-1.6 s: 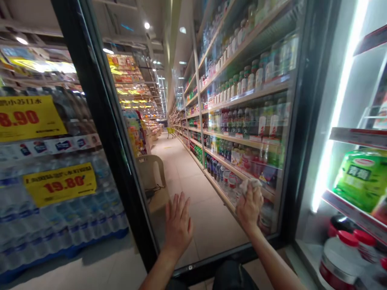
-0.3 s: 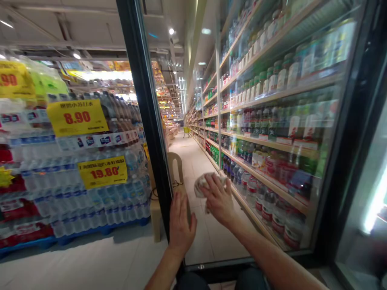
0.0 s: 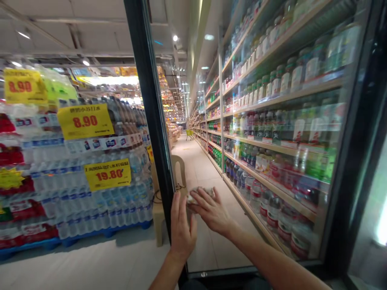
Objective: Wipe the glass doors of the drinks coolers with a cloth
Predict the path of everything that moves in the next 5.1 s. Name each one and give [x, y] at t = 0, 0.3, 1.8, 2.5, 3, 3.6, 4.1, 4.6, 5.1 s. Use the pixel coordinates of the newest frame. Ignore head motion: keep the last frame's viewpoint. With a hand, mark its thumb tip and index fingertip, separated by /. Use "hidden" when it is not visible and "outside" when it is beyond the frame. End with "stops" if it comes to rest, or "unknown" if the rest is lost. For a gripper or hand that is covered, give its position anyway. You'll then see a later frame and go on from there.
white cleaning cloth: [198, 197] [189, 153] [315, 157] [221, 167] [211, 174] [219, 162] [227, 189] [245, 193] [271, 188]
left hand: [191, 212]/[185, 196] [191, 209]/[184, 192] [212, 177]/[210, 160] [201, 173]/[195, 156] [196, 177]/[188, 161] [195, 190]/[189, 174] [195, 211]/[195, 193] [208, 216]/[211, 198] [224, 213]/[229, 195]
right hand: [196, 207]/[187, 201] [191, 169]/[181, 159] [302, 160]/[311, 146] [231, 171]/[223, 160] [218, 176]/[208, 167] [220, 173]/[213, 162] [231, 197]/[223, 189] [246, 203]/[240, 193] [269, 198]/[267, 183]

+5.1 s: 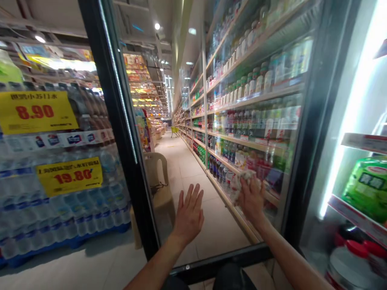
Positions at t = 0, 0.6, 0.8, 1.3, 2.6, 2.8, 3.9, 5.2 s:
white cleaning cloth: [244, 183] [270, 175] [272, 196] [243, 189] [178, 168] [171, 187] [244, 141] [231, 142]
left hand: [200, 209]/[204, 192] [205, 210]/[210, 192] [201, 211]/[206, 194] [195, 208]/[198, 191] [164, 219]/[160, 202] [163, 214]/[157, 197] [176, 156]/[171, 139] [182, 162]/[176, 143]
right hand: [241, 192]/[239, 178] [263, 184]/[269, 171] [264, 199]/[273, 188] [239, 198]/[237, 185] [180, 183]/[170, 173] [175, 192]/[161, 187] [238, 150]/[239, 137] [227, 154]/[226, 140]

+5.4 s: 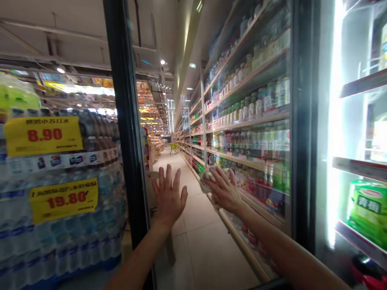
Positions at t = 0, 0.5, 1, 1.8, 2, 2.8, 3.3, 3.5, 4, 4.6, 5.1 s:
white cleaning cloth: [210, 179] [208, 190] [224, 204] [248, 199] [224, 219] [190, 240] [197, 252] [209, 213] [228, 200] [244, 209] [250, 194]
left hand: [184, 186]/[180, 169] [184, 189]/[181, 173] [189, 202]/[188, 186] [189, 221]/[191, 204] [185, 227]/[189, 210] [167, 257]/[168, 234] [171, 266]/[175, 240] [180, 260]/[184, 235] [198, 238]/[201, 217] [210, 228]/[214, 209] [216, 209]/[218, 192]
right hand: [214, 189]/[207, 178] [214, 196]/[207, 186] [228, 208]/[221, 198] [241, 208]/[241, 193] [226, 225]/[219, 216] [194, 244]/[184, 239] [199, 253]/[189, 248] [209, 228]/[202, 218] [223, 214]/[220, 200] [240, 219]/[237, 204] [248, 199]/[246, 185]

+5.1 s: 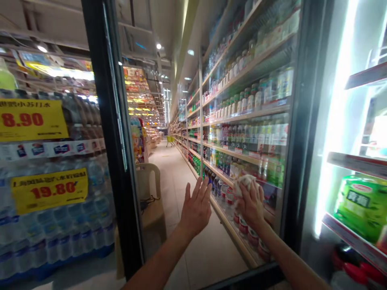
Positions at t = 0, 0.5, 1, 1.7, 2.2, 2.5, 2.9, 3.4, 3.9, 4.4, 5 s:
white cleaning cloth: [244, 187] [281, 156] [268, 141] [188, 141] [195, 132] [201, 111] [146, 121] [195, 141] [218, 144] [220, 158] [227, 171]
left hand: [210, 202]/[212, 185] [206, 185]/[207, 167] [181, 168]/[176, 149] [167, 170]/[159, 150] [164, 170]/[157, 151] [162, 169]/[154, 149] [165, 179]/[162, 161] [174, 156]/[169, 136] [182, 160]/[176, 141] [187, 167]/[184, 149] [188, 185]/[187, 167]
right hand: [242, 192]/[241, 178] [272, 159]/[278, 148] [258, 144]/[264, 132] [195, 150]/[187, 136] [195, 143]/[189, 126] [196, 120]/[194, 103] [153, 130]/[138, 120] [201, 150]/[191, 139] [220, 154]/[214, 142] [224, 164]/[219, 151] [226, 178]/[222, 164]

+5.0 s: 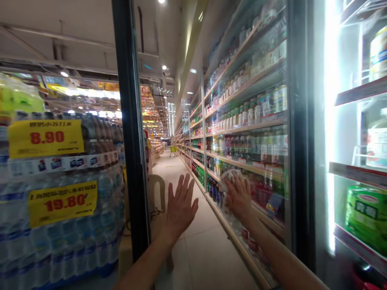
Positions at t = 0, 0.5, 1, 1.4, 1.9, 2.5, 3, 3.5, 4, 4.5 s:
white cleaning cloth: [232, 182] [229, 183] [216, 185] [201, 205] [196, 200] [193, 194] [219, 189] [230, 184] [244, 192] [260, 202]
left hand: [196, 196]/[195, 179] [189, 204]/[188, 186] [177, 213]/[176, 195] [175, 218]/[173, 199] [174, 232]/[173, 212] [164, 245]/[167, 224] [185, 223]/[186, 204] [195, 217]/[195, 199] [206, 225]/[208, 207] [212, 236]/[216, 217]
right hand: [231, 190]/[227, 176] [226, 192]/[222, 178] [213, 195]/[208, 182] [203, 210]/[194, 200] [197, 211]/[188, 201] [194, 207]/[185, 197] [217, 204]/[211, 192] [225, 197]/[222, 184] [240, 204]/[239, 189] [253, 212]/[255, 195]

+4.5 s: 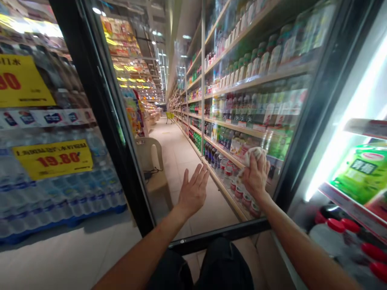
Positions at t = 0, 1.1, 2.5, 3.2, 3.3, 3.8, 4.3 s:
white cleaning cloth: [254, 160] [230, 173] [165, 177] [184, 156] [191, 137] [205, 128] [252, 116]
left hand: [203, 187]/[209, 172] [189, 205]/[197, 189] [155, 220]/[156, 201] [161, 189]/[158, 170] [163, 182]/[157, 163] [169, 160]/[160, 139] [172, 151]/[165, 128]
right hand: [245, 168]/[250, 154] [225, 185]/[222, 173] [166, 194]/[155, 188] [187, 166]/[175, 157] [191, 154]/[181, 142] [199, 143]/[192, 128] [242, 120]/[249, 103]

